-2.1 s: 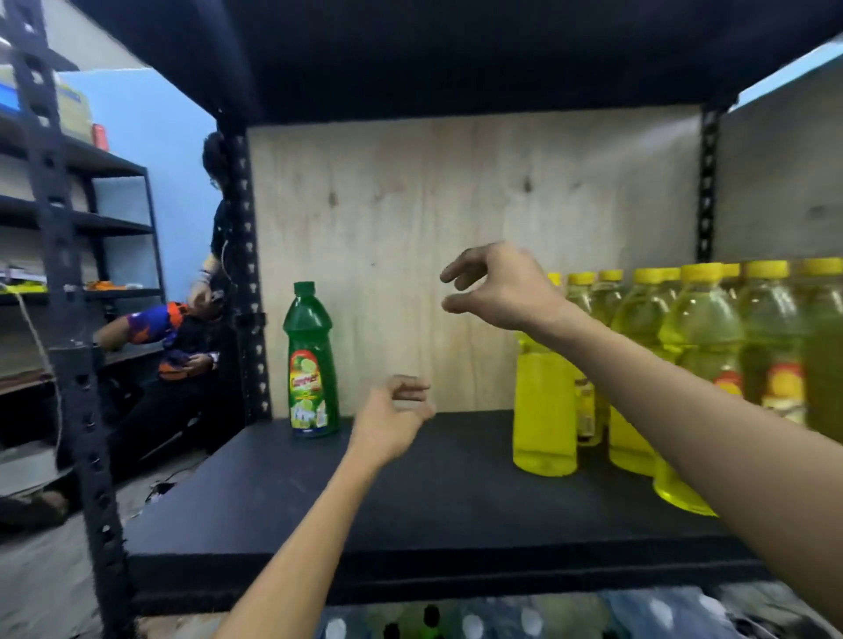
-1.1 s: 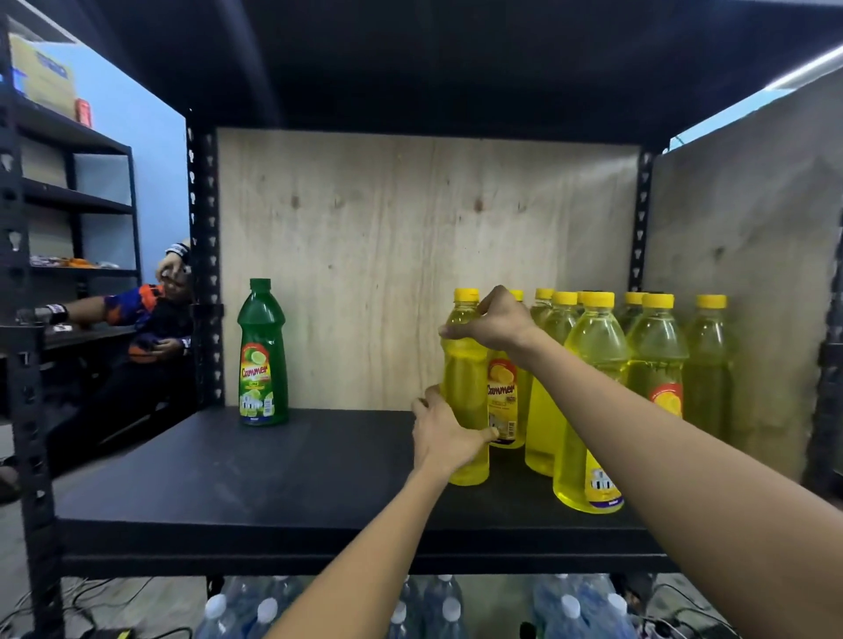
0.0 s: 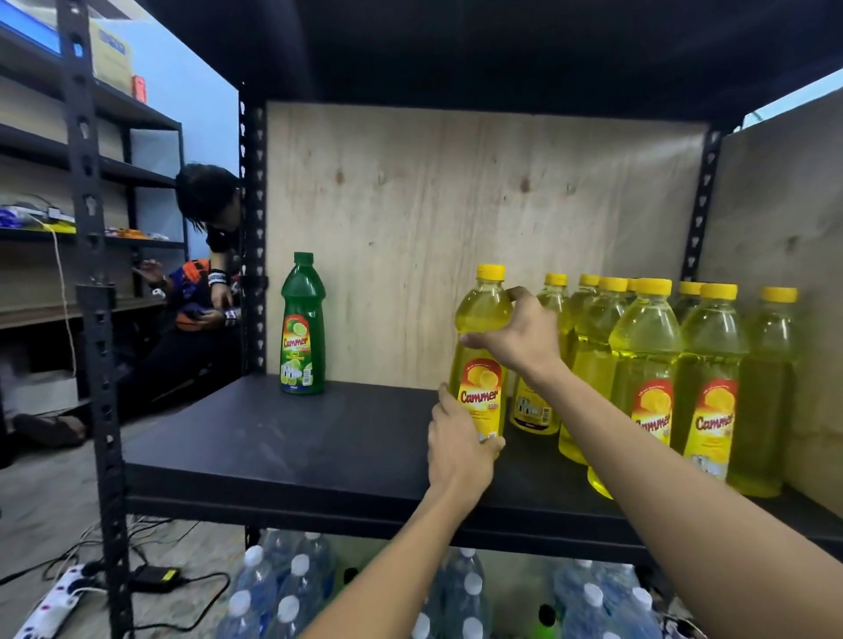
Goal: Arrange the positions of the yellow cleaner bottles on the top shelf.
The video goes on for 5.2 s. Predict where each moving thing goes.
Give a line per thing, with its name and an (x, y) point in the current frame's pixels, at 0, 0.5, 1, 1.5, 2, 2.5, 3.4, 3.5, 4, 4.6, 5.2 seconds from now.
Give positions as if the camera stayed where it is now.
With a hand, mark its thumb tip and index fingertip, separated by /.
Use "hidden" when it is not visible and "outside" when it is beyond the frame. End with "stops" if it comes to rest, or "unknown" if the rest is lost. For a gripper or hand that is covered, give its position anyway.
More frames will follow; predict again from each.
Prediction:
yellow cleaner bottle: (481, 358) (396, 321) (387, 330) stops
yellow cleaner bottle: (543, 362) (543, 362) (543, 362) (543, 362) (543, 362) (545, 357) (495, 337) stops
left hand: (498, 438)/(440, 381) (411, 384)/(378, 342) (402, 383)/(370, 350) (404, 386)/(371, 353) (411, 377)/(405, 343) (549, 421)/(509, 372) (508, 390)/(475, 363) (499, 390)/(466, 364) (501, 392)/(465, 367) (501, 394)/(458, 354) (684, 436)/(603, 392)
right hand: (458, 333)/(506, 293) (374, 310)/(412, 279) (368, 310)/(399, 290) (370, 310)/(401, 290) (455, 340)/(465, 313) (522, 316)/(556, 260) (494, 309)/(517, 262) (487, 309)/(511, 261) (494, 312)/(507, 278) (498, 328)/(513, 283) (656, 323)/(696, 276)

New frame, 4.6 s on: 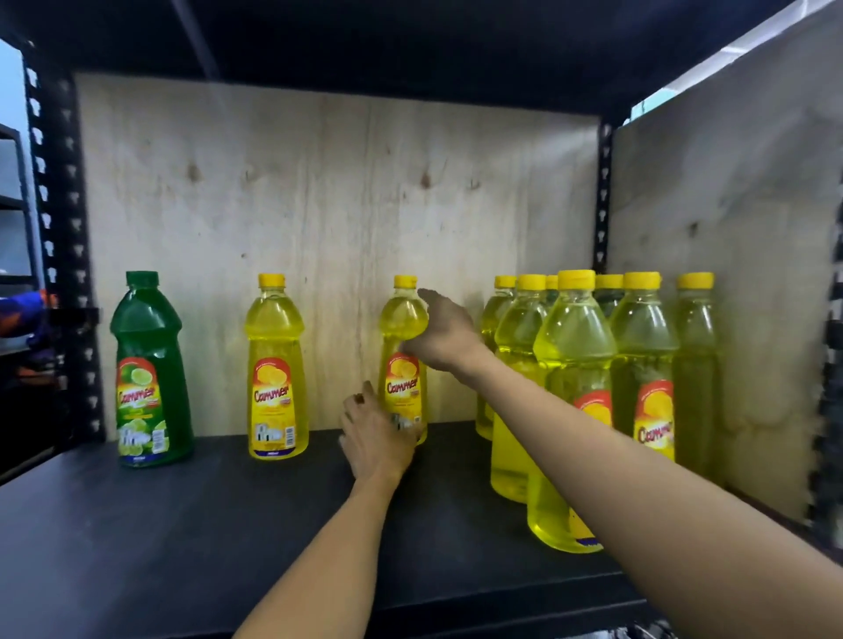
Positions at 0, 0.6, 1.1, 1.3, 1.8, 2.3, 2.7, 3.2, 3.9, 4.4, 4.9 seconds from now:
yellow cleaner bottle: (573, 412) (575, 408) (572, 411) (575, 409) (446, 370) (400, 383) stops
yellow cleaner bottle: (644, 385) (644, 385) (644, 385) (644, 385) (644, 385) (644, 385) (644, 385) (644, 385) (651, 404) (485, 399) (278, 384)
left hand: (420, 425)/(365, 382) (636, 462)/(534, 414) (655, 496)/(531, 422) (646, 495)/(530, 419) (490, 447)/(402, 386) (434, 445)/(365, 386) (437, 452)/(371, 390) (635, 484)/(580, 413) (700, 489)/(595, 430) (557, 499)/(443, 425) (311, 469)/(226, 401)
right hand: (405, 347)/(419, 291) (586, 324)/(621, 264) (547, 370)/(598, 318) (545, 377)/(605, 312) (409, 337)/(467, 288) (362, 354)/(410, 314) (375, 361)/(422, 310) (610, 319)/(669, 266) (621, 345)/(668, 294) (437, 332)/(503, 262) (217, 317)/(286, 296)

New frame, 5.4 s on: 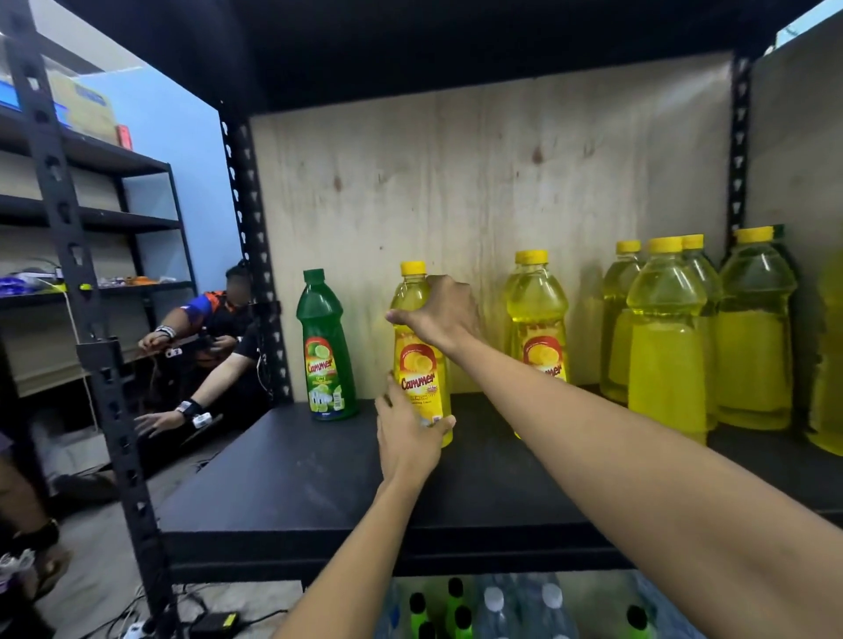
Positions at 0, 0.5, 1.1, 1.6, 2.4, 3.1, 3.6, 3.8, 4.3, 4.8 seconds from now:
yellow cleaner bottle: (668, 345) (668, 345) (671, 344) (663, 342) (487, 361) (420, 384) (424, 382) (425, 382) (417, 382) (413, 381)
left hand: (454, 418)/(390, 370) (453, 421)/(384, 367) (716, 406)/(625, 370) (717, 416)/(631, 375) (538, 444)/(437, 393) (459, 465)/(398, 404) (469, 457)/(399, 412) (457, 470)/(402, 416) (446, 477)/(388, 413) (461, 485)/(392, 419)
right hand: (380, 310)/(418, 303) (436, 321)/(469, 277) (660, 301)/(699, 257) (644, 304)/(683, 263) (457, 308)/(504, 253) (403, 333)/(429, 294) (385, 332)/(454, 293) (410, 343)/(451, 291) (385, 349)/(432, 296) (375, 346)/(435, 286)

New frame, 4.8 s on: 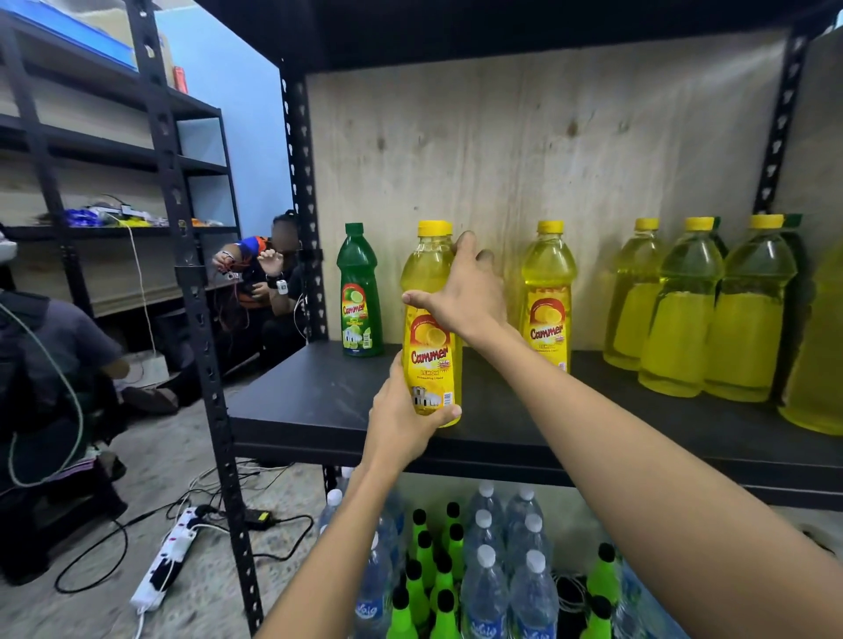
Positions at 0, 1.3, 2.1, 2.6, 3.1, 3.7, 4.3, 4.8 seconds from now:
yellow cleaner bottle: (822, 336) outside (720, 338) (573, 331) (562, 331) (563, 329) (559, 326) (551, 325)
left hand: (461, 407)/(412, 353) (820, 414)/(775, 364) (759, 404)/(713, 357) (595, 385)/(560, 339) (572, 407)/(551, 375) (570, 392)/(550, 358) (573, 408)/(532, 363) (583, 416)/(514, 371)
right hand: (403, 290)/(458, 244) (814, 306)/outside (693, 308)/(774, 284) (542, 304)/(616, 287) (538, 251)/(590, 228) (562, 263)/(573, 246) (550, 274)/(579, 253) (567, 276)/(556, 265)

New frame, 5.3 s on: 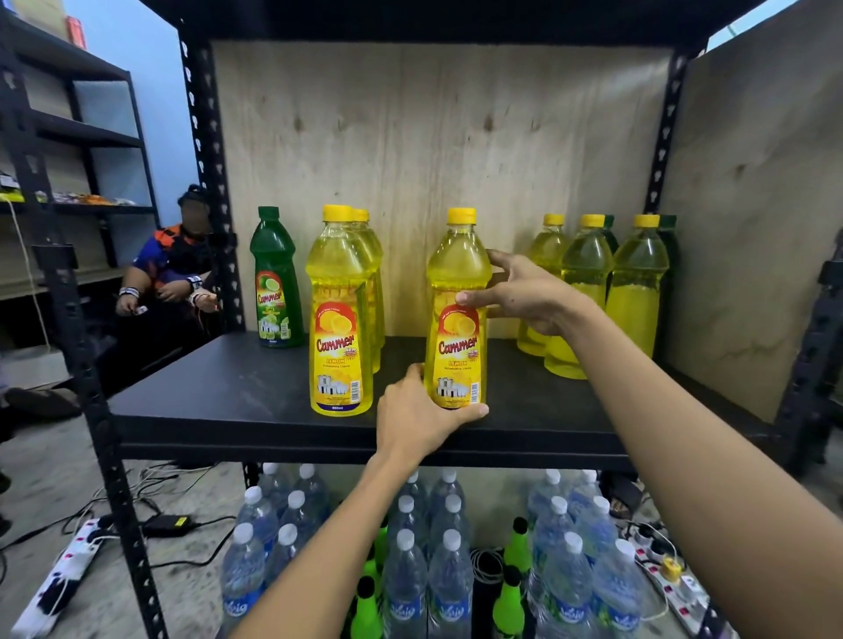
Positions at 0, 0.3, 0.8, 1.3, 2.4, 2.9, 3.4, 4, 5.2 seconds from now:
yellow cleaner bottle: (637, 294) (637, 294) (637, 294) (637, 294) (647, 298) (631, 306) (608, 318) (597, 320) (584, 318)
left hand: (486, 402)/(432, 373) (493, 402)/(434, 373) (497, 407)/(420, 348) (624, 364)/(631, 342) (662, 364)/(609, 328) (661, 369)/(582, 328) (643, 373)/(565, 330) (627, 389)/(554, 347) (588, 395)/(551, 327)
right hand: (454, 301)/(473, 259) (458, 300)/(472, 257) (479, 320)/(494, 272) (672, 276)/(691, 260) (639, 287)/(668, 256) (618, 285)/(648, 261) (607, 298)/(625, 269) (601, 340)/(596, 309) (613, 370)/(612, 322)

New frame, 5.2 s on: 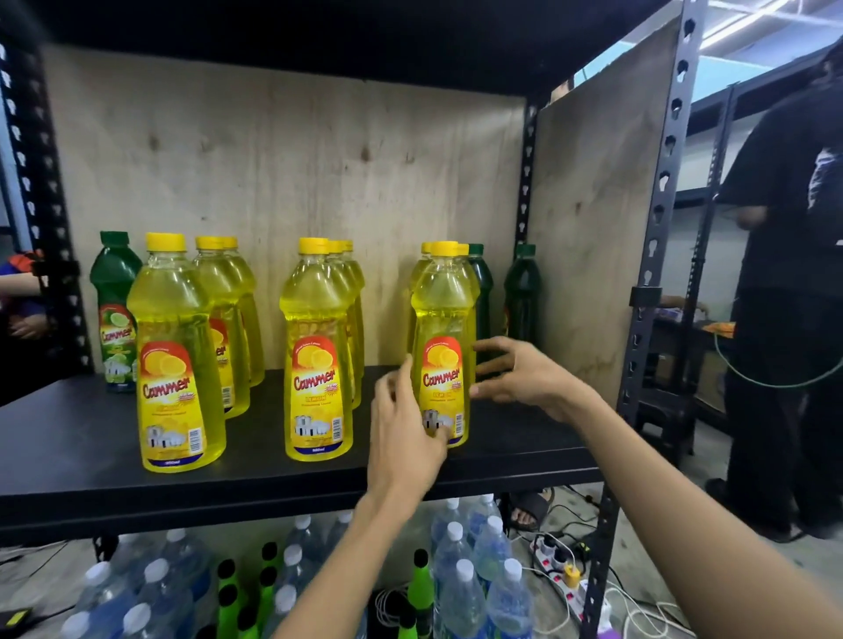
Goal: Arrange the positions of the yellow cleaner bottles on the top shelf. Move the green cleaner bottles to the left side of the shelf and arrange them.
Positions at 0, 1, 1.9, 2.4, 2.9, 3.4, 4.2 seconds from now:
green cleaner bottle: (522, 310) (522, 311) (534, 290) (82, 317) outside (40, 324) (58, 325)
left hand: (446, 422)/(409, 356) (527, 362)/(499, 336) (561, 389)/(487, 306) (184, 431)/(80, 340) (50, 379)/outside (107, 380)/(14, 342) (114, 388)/(32, 355)
right hand: (470, 394)/(473, 347) (506, 299)/(529, 285) (505, 258)/(553, 200) (48, 306)/(126, 216) outside (6, 294)/(61, 257) (45, 288)/(54, 260)

